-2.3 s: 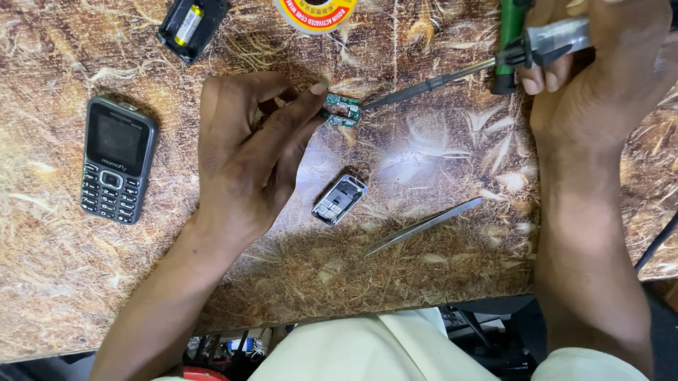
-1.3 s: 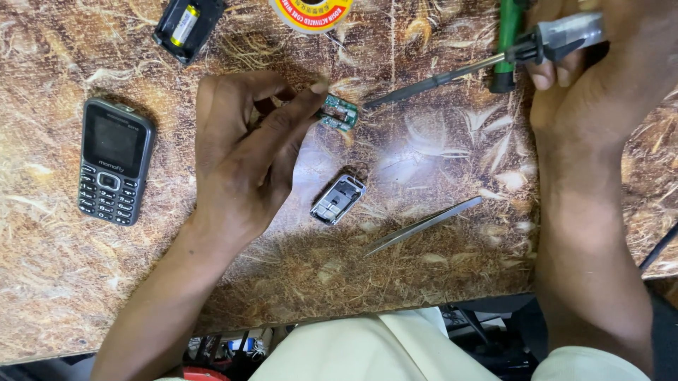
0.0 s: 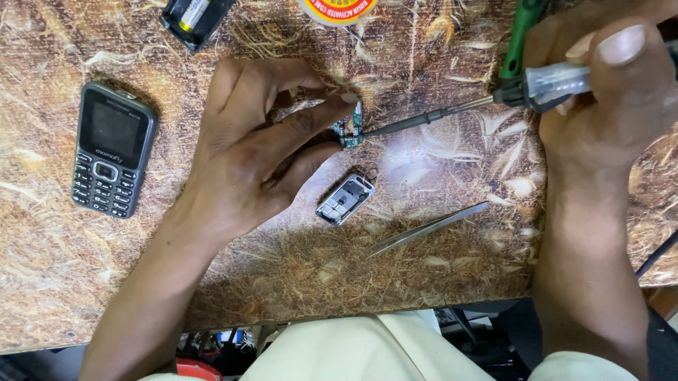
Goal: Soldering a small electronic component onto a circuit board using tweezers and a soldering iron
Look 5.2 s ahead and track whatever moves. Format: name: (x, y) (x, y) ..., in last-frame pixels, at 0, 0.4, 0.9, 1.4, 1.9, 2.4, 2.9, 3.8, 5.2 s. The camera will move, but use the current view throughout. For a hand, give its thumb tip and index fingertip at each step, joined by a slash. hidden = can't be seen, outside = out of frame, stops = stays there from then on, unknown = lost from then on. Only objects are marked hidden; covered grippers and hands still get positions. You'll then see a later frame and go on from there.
soldering iron: (514, 93) (511, 95) (504, 97) (512, 93) (506, 103) (521, 88) (531, 78) (511, 70) (510, 73)
green and black screwdriver: (520, 42) (520, 42) (514, 45) (508, 47) (501, 45) (507, 38) stops
left hand: (345, 153)/(349, 97) (346, 151)/(350, 98) (346, 152)/(348, 100) (348, 153)/(348, 99) (347, 152)/(348, 99) (348, 151)/(337, 96) (340, 138)/(338, 97) (341, 142)/(323, 107) (341, 142)/(326, 108)
right hand: (606, 43)/(570, 61) (601, 44)/(570, 61) (593, 52)/(565, 67) (596, 44)/(577, 55) (587, 55)/(553, 76) (595, 43)/(574, 64) (621, 23)/(588, 55) (594, 48)/(561, 49) (588, 52)/(581, 54)

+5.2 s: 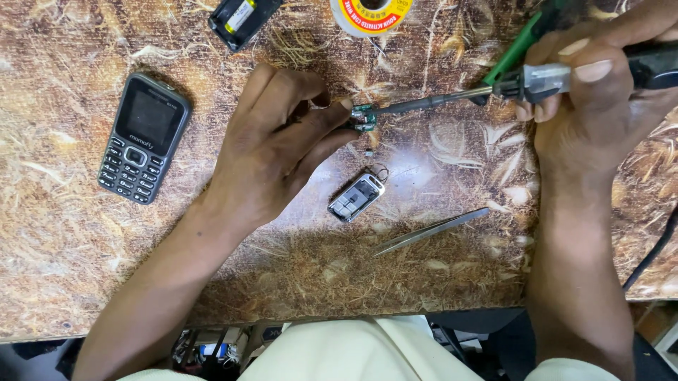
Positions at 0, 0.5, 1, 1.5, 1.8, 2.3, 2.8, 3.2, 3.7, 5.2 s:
soldering iron: (512, 86) (509, 84) (511, 85) (510, 83) (510, 81) (510, 80) (511, 80) (517, 77) (511, 82) (545, 80)
left hand: (358, 139)/(347, 108) (355, 138)/(345, 109) (357, 138)/(345, 107) (356, 138)/(345, 106) (357, 139)/(345, 106) (356, 138)/(346, 107) (357, 139)/(345, 106) (357, 139)/(345, 106) (356, 140)/(344, 107) (373, 156)/(342, 90)
right hand: (579, 69)/(573, 73) (576, 65)/(551, 67) (582, 57)/(575, 59) (578, 60)/(556, 61) (583, 60)/(558, 60) (580, 64)/(559, 66) (585, 59)/(557, 72) (585, 53)/(565, 52) (581, 58)/(549, 79) (646, 33)/(600, 58)

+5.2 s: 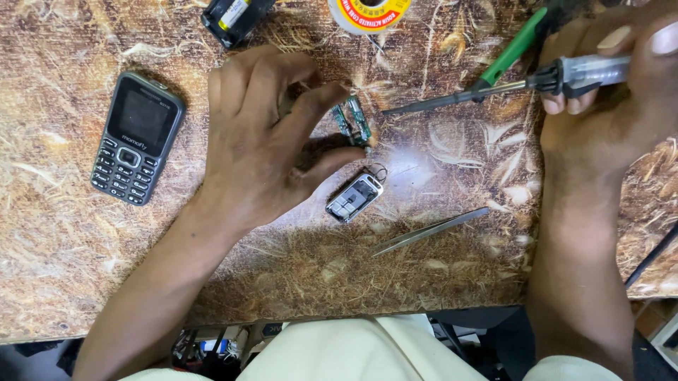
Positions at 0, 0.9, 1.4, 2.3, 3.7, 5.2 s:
small green circuit board: (352, 121) (363, 123) (365, 123) (364, 124) (367, 112) (373, 129)
soldering iron: (547, 79) (516, 94) (512, 97) (506, 99) (610, 54) (652, 30)
left hand: (372, 157)/(340, 89) (352, 142)/(366, 100) (354, 143)/(367, 99) (350, 142)/(369, 104) (364, 150)/(361, 126) (349, 139)/(350, 125)
right hand: (651, 32)/(604, 57) (606, 63)/(579, 66) (598, 66)/(577, 66) (591, 70)/(569, 65) outside/(625, 81) outside/(652, 85)

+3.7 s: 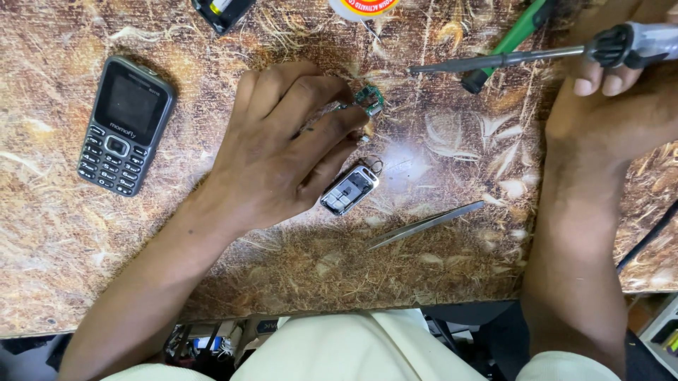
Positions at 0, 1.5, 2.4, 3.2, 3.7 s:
small green circuit board: (366, 103) (372, 120) (370, 119) (376, 114) (374, 120)
soldering iron: (608, 48) (649, 25) (647, 24) (643, 28) (634, 22)
left hand: (362, 141)/(359, 117) (347, 130)/(348, 116) (348, 128)/(341, 114) (361, 132)/(372, 79) (361, 132)/(355, 103)
right hand: outside/(621, 75) outside/(648, 80) outside/(644, 74) stops

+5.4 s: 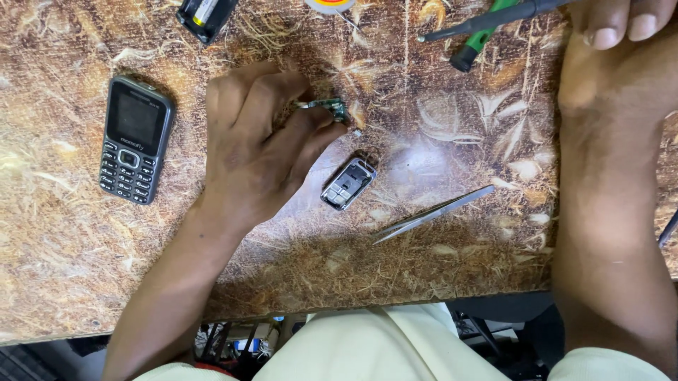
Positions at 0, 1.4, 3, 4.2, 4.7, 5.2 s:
small green circuit board: (326, 110) (335, 118) (329, 127) (334, 134) (334, 134) (333, 126)
soldering iron: (519, 13) (468, 30) (445, 28) hidden hidden hidden
metal tweezers: (436, 213) (436, 213) (436, 213) (437, 220) (178, 99) (245, 166)
left hand: (349, 132)/(312, 121) (335, 110)/(325, 101) (357, 164)/(336, 109) (390, 224)/(395, 217) (250, 158)/(294, 134) (310, 147)/(301, 121)
right hand: outside/(638, 29) (606, 33)/(605, 30) (624, 42)/(611, 36) unknown

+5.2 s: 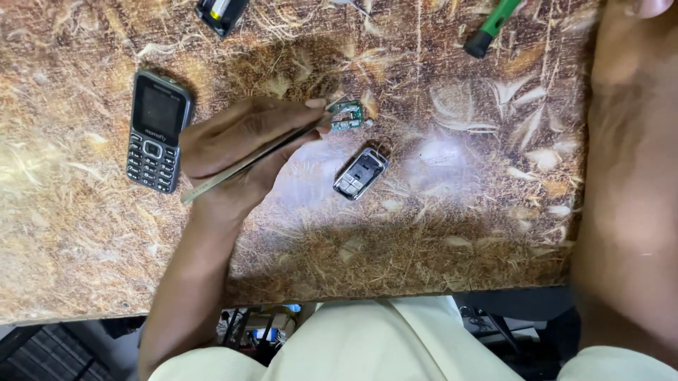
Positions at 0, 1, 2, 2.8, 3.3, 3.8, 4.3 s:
small green circuit board: (343, 116) (328, 118) (332, 113) (338, 117) (346, 113) stops
soldering iron: hidden (612, 43) (578, 62) (565, 72) (546, 66) (532, 72) (532, 73)
metal tweezers: (260, 156) (252, 148) (257, 149) (269, 158) (276, 160) (273, 163) (279, 162)
left hand: (321, 138)/(311, 112) (309, 137)/(316, 111) (317, 135)/(324, 113) (329, 146)/(334, 119) (336, 142)/(340, 117) (334, 139)/(337, 116) (341, 137)/(342, 115)
right hand: outside (629, 23)/(638, 27) (606, 91)/(610, 93) (617, 70)/(608, 85) (600, 13)/outside (611, 26)/(595, 9) (613, 19)/(602, 50)

